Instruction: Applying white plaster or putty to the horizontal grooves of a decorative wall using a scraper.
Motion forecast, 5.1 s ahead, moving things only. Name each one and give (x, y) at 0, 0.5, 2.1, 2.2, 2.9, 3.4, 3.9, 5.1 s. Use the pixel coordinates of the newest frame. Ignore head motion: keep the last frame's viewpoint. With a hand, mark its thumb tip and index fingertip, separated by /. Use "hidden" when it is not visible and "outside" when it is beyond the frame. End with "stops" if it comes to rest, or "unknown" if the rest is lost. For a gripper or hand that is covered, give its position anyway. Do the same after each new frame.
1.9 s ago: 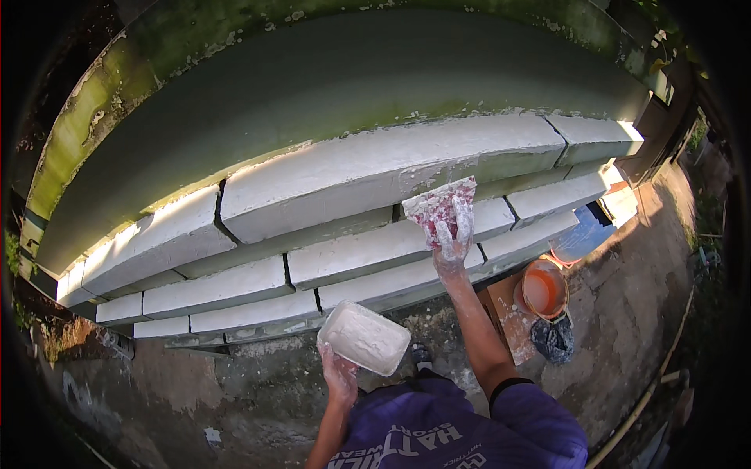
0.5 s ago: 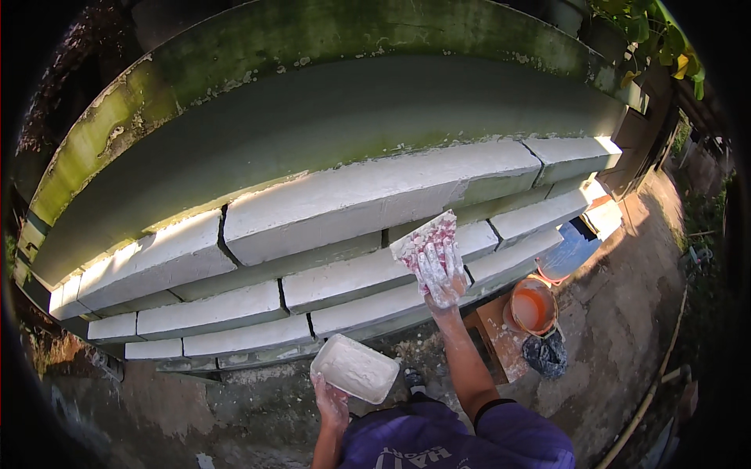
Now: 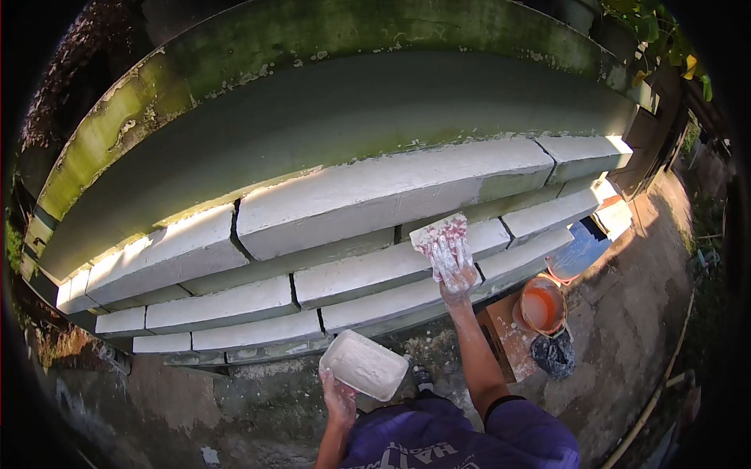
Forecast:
red plaster-covered scraper: (441, 240) (417, 238) (492, 208) (467, 194) (485, 197) (508, 198) (505, 227) (481, 243)
rectangular plastic tub of plaster: (364, 365) (358, 365) (361, 370) (368, 366) (379, 359) (369, 368) (377, 368) (388, 355)
left hand: (326, 371)/(333, 359) (320, 373)/(326, 361) (325, 376)/(333, 365) (332, 372)/(339, 361) (343, 364)/(352, 353) (335, 373)/(342, 363) (342, 371)/(349, 361) (355, 361)/(359, 352)
right hand: (435, 262)/(434, 250) (408, 256)/(405, 243) (479, 233)/(478, 219) (458, 218)/(457, 203) (475, 215)/(474, 199) (495, 217)/(497, 203) (492, 245)/(492, 234) (472, 263)/(471, 251)

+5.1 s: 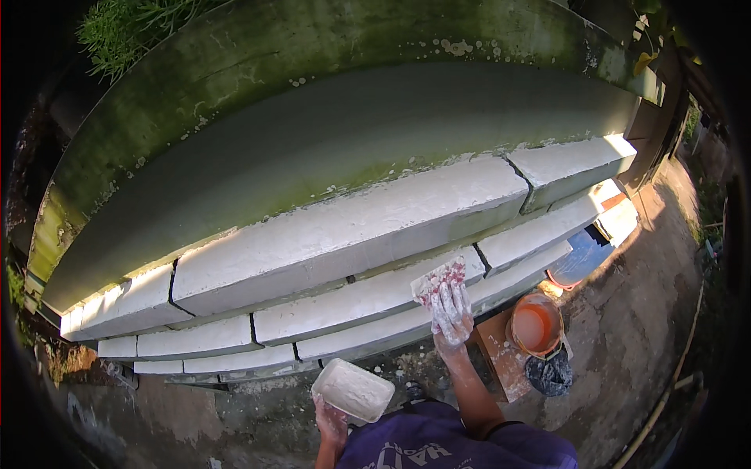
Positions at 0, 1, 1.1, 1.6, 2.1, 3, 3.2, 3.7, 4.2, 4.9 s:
red plaster-covered scraper: (441, 285) (338, 371) (324, 370) (308, 385) (353, 367) (354, 383) (357, 383) (371, 389) (434, 347) (485, 223)
rectangular plastic tub of plaster: (353, 390) (315, 385) (314, 387) (309, 398) (335, 390) (345, 396) (339, 400) (349, 399) (347, 394) (369, 379)
left hand: (318, 397)/(325, 386) (283, 388)/(285, 372) (281, 390)/(283, 373) (278, 393)/(279, 376) (299, 389)/(302, 374) (307, 395)/(308, 376) (302, 398)/(304, 379) (313, 397)/(316, 380) (307, 393)/(314, 379) (331, 382)/(337, 370)
right hand: (430, 307)/(427, 296) (341, 369)/(341, 342) (322, 371)/(318, 348) (309, 385)/(307, 363) (352, 372)/(355, 351) (351, 389)/(350, 364) (355, 390)/(361, 366) (370, 393)/(377, 371) (440, 356)/(442, 338) (467, 239)/(470, 237)

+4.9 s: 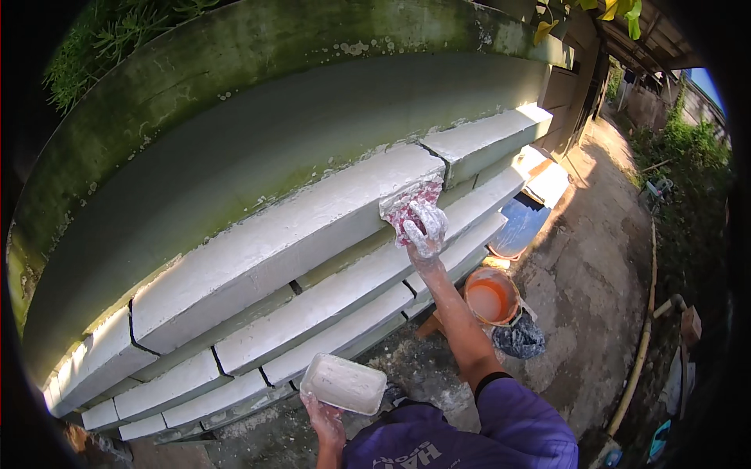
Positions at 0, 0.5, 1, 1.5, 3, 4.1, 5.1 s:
red plaster-covered scraper: (413, 208) (436, 222) (414, 249) (411, 234) (421, 230) (457, 178) (433, 189)
rectangular plastic tub of plaster: (344, 383) (345, 382) (344, 389) (343, 394) (337, 398) stops
left hand: (308, 394)/(310, 383) (310, 392)/(313, 381) (310, 400)/(313, 389) (309, 407)/(313, 395) (305, 411)/(307, 400) (301, 410)/(304, 398) (298, 410)/(303, 399)
right hand: (400, 226)/(402, 223) (417, 239)/(428, 239) (401, 270)/(405, 268) (408, 253)/(408, 248) (415, 254)/(413, 248) (467, 167)/(480, 148) (442, 178)/(455, 157)

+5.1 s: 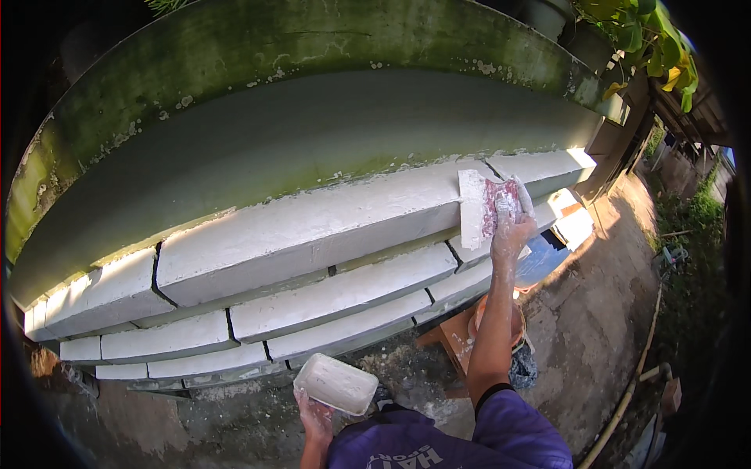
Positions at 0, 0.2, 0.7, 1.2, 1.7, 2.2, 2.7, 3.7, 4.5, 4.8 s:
red plaster-covered scraper: (487, 208) (467, 212) (544, 240) (469, 235) (471, 225) (486, 214) (469, 230) (424, 248) (403, 270) (415, 245)
rectangular plastic tub of plaster: (336, 385) (336, 384) (335, 383) (346, 380) (350, 376) (342, 383) (328, 393) (324, 391) (321, 393) (315, 394)
left hand: (299, 390)/(306, 381) (299, 390)/(306, 379) (299, 388)/(303, 377) (312, 385)/(316, 374) (317, 383)/(320, 372) (307, 390)/(313, 379) (294, 401)/(300, 390) (292, 397)/(296, 387) (289, 400)/(291, 391) (283, 402)/(286, 391)
right hand: (498, 199)/(513, 183) (479, 204)/(497, 187) (545, 252)/(549, 250) (460, 256)/(467, 258) (455, 242)/(459, 237) (471, 238)/(482, 233) (451, 254)/(457, 248) (418, 279)/(418, 270) (393, 296)/(388, 296) (398, 267)/(395, 261)

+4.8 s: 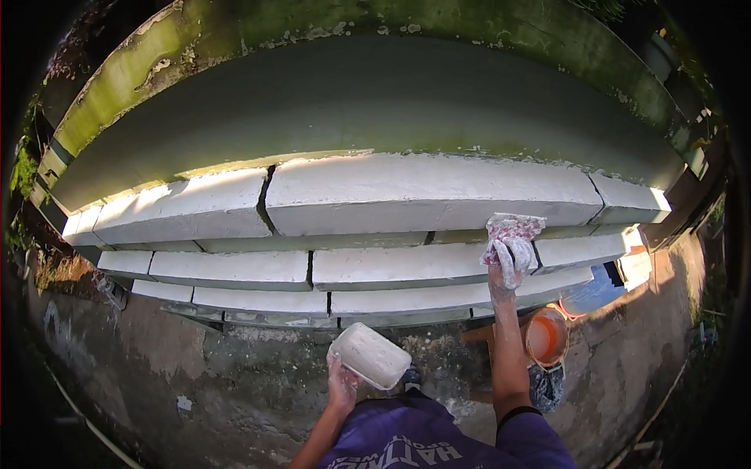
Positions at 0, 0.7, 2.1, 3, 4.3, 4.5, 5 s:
red plaster-covered scraper: (514, 234) (435, 253) (582, 225) (550, 235) (523, 240) (504, 232) (507, 227)
rectangular plastic tub of plaster: (370, 356) (356, 359) (389, 352) (379, 354) stops
left hand: (336, 357)/(340, 347) (322, 360)/(332, 350) (357, 354)/(362, 344) (344, 356)/(354, 347) stops
right hand: (492, 251)/(495, 244) (431, 284)/(428, 275) (591, 224)/(604, 217) (552, 246)/(567, 241) (499, 270)/(501, 257) (494, 256)/(490, 246) (496, 258)/(493, 247)

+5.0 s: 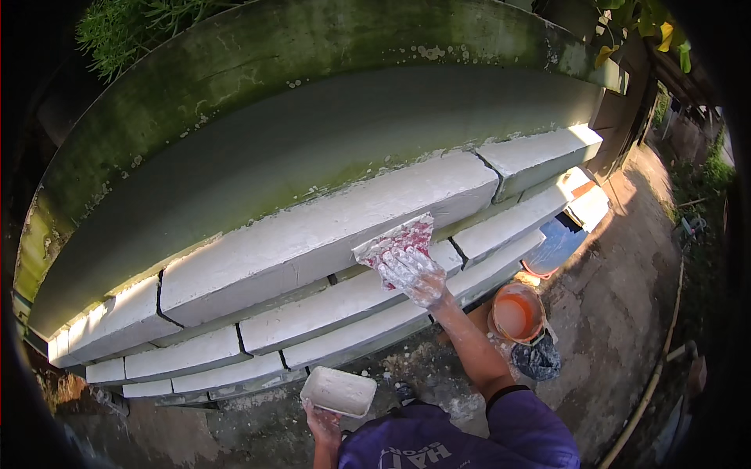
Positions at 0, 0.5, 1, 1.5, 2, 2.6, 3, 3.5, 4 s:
red plaster-covered scraper: (397, 245) (438, 228) (407, 245) (385, 282) (400, 278) (437, 264) (439, 239) (440, 234) (471, 236)
right hand: (398, 279)/(386, 272) (429, 257)/(421, 252) (394, 280)/(384, 272) (370, 310)/(359, 302) (399, 306)/(388, 301) (429, 291)/(427, 281) (429, 263)/(420, 254) (435, 266)/(427, 255) (485, 238)/(488, 231)

